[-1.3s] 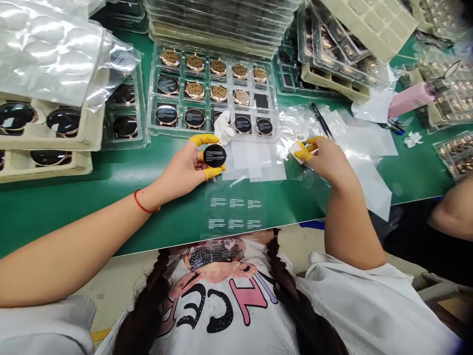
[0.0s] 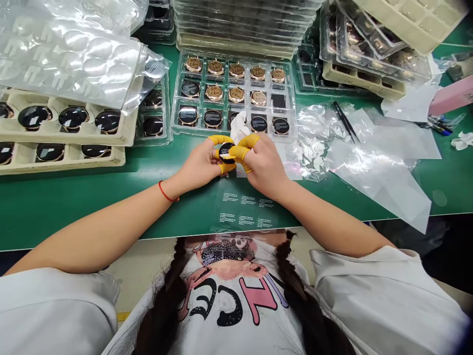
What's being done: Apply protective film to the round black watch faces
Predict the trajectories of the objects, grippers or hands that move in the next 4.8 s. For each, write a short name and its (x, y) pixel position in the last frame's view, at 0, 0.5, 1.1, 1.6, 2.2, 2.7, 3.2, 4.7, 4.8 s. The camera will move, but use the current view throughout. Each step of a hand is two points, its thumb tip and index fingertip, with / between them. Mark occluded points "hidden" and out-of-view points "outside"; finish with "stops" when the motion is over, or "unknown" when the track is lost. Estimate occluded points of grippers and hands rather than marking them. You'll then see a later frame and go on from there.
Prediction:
round black watch with gold case: (227, 153) (228, 153) (228, 155) (230, 154) (293, 72) hidden hidden (279, 98) (279, 98)
round black watch with gold case: (259, 98) (259, 98) (259, 98) (259, 98) (259, 98) (258, 94) (247, 101) (223, 146) (226, 147)
small white and yellow scraper card: (230, 157) (232, 164) (236, 166) (327, 142) hidden hidden (329, 142) stops
left hand: (238, 169)/(233, 144) (237, 172)/(233, 148) (237, 174)/(232, 148) (237, 170)/(232, 142) (219, 141)/(210, 110) (229, 164)/(242, 157) (236, 162)/(231, 137) (232, 163)/(226, 138) (234, 165)/(227, 140)
right hand: (240, 153)/(231, 156) (244, 164)/(233, 162) (247, 165)/(233, 167) (324, 135)/(331, 130) (290, 74)/(292, 64) (258, 100)/(258, 97) (246, 107)/(243, 97) unknown

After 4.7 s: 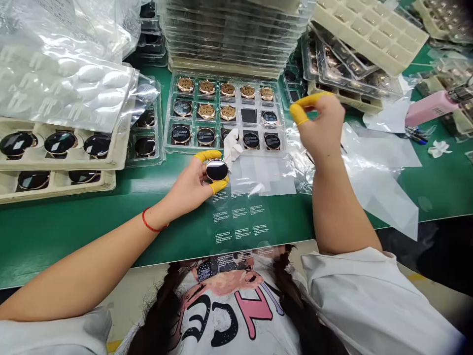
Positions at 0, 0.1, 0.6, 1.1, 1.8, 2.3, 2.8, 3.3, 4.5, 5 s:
round black watch with gold case: (217, 170) (220, 171) (213, 180) (214, 171) (213, 164) (195, 148) (184, 143) (191, 144) (224, 176) (225, 176)
crumpled white wiping cloth: (232, 147) (232, 147) (207, 182) (211, 170) (235, 147) (238, 144) (236, 143) (238, 143) (235, 140) (235, 140)
left hand: (227, 183)/(220, 158) (229, 185)/(221, 160) (228, 189)/(224, 164) (228, 187)/(222, 159) (228, 179)/(216, 150) (213, 166)/(189, 131) (206, 159)/(173, 119) (212, 163)/(186, 125) (233, 189)/(228, 159) (234, 189)/(228, 160)

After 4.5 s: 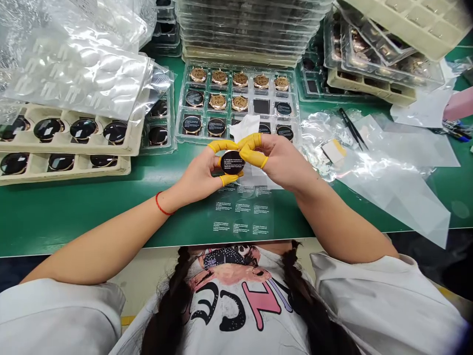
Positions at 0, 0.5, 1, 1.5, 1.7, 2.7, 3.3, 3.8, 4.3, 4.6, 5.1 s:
small white and yellow scraper card: (334, 150) (334, 150) (334, 150) (334, 150) (334, 150) (334, 150) (334, 150) (334, 150) (334, 150) (333, 148) (318, 139)
left hand: (240, 178)/(237, 148) (242, 178)/(237, 149) (242, 180)/(237, 150) (243, 180)/(237, 150) (242, 179)/(236, 150) (242, 179)/(236, 151) (242, 179)/(237, 150) (242, 180)/(236, 151) (244, 179)/(236, 152) (245, 180)/(238, 156) (245, 182)/(238, 158)
right hand: (236, 153)/(243, 158) (236, 154)/(241, 157) (236, 154)/(243, 157) (238, 154)/(243, 157) (238, 154)/(242, 157) (238, 154)/(242, 157) (238, 154)/(242, 157) (240, 155)/(243, 158) (250, 145)/(251, 144) (321, 146)/(330, 137) (313, 149)/(315, 142)

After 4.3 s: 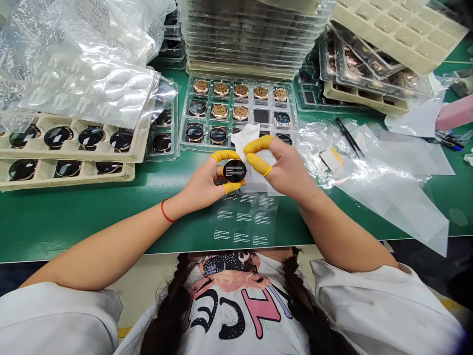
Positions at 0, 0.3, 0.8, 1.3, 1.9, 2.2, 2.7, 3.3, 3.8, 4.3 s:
small white and yellow scraper card: (332, 159) (331, 156) (317, 148) (240, 172) (238, 178) (234, 167) (237, 153) (241, 161) (240, 183) (330, 155)
right hand: (251, 153)/(252, 153) (319, 154)/(328, 146) (311, 157)/(313, 151) (243, 176)/(239, 170) (243, 180)/(240, 180) (241, 170)/(237, 168) (241, 159)/(236, 156) (246, 162)/(236, 160) (254, 180)/(248, 178) (287, 152)/(285, 143)

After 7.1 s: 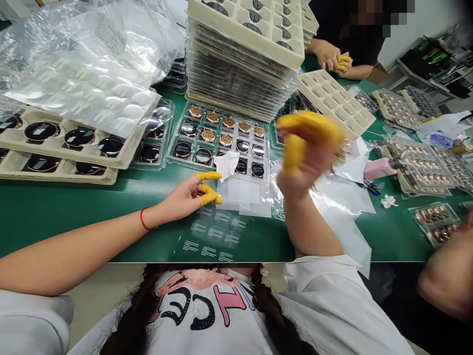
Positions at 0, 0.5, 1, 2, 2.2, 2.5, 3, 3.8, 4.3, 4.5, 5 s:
round black watch with gold case: (226, 140) (227, 139) (214, 188) (213, 194) (210, 187) (204, 190) (207, 187) (202, 177) (213, 191) stops
crumpled white wiping cloth: (227, 165) (227, 165) (227, 165) (225, 166) (224, 167) (198, 191) (205, 182) (225, 173) (221, 169) stops
left hand: (220, 193)/(220, 177) (217, 195)/(219, 181) (221, 204)/(220, 175) (221, 209)/(217, 184) (218, 202)/(213, 178) (216, 205)/(213, 179) (217, 201)/(212, 177) (213, 190)/(203, 163) (220, 204)/(217, 180) stops
right hand: (250, 138)/(241, 122) (231, 142)/(229, 139) (224, 187)/(216, 186) (230, 159)/(236, 156) (230, 161)/(231, 162) (203, 193)/(199, 192) (208, 187)/(203, 188) (231, 176)/(232, 177) (217, 185)/(224, 187) stops

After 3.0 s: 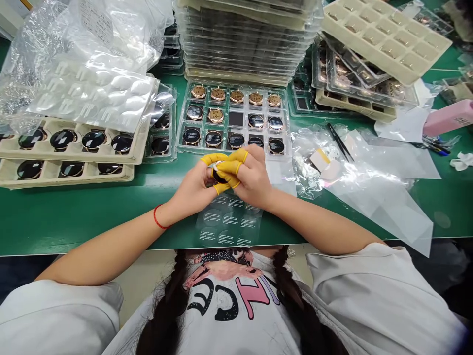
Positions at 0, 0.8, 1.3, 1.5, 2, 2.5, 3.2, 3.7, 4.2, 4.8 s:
round black watch with gold case: (221, 173) (213, 161) (227, 175) (227, 175) (228, 175) (228, 176) (227, 175) (229, 175) stops
small white and yellow scraper card: (320, 159) (320, 159) (320, 159) (320, 159) (320, 159) (320, 159) (320, 159) (317, 164) (244, 173) (231, 185)
crumpled white wiping cloth: (217, 167) (238, 154) stops
left hand: (234, 186)/(225, 161) (227, 174)/(212, 147) (237, 189)/(231, 163) (235, 189)/(231, 162) (235, 189)/(231, 163) (235, 189)/(231, 163) (236, 190)/(231, 164) (239, 190)/(233, 166) (239, 190)/(234, 167) (235, 190)/(235, 168)
right hand: (222, 172)/(217, 174) (245, 157)/(246, 157) (230, 167)/(239, 170) (228, 169)/(236, 170) (228, 169)/(236, 171) (228, 168)/(237, 170) (235, 165)/(238, 165) (315, 166)/(325, 162) (244, 177)/(247, 177) (239, 188)/(233, 186)

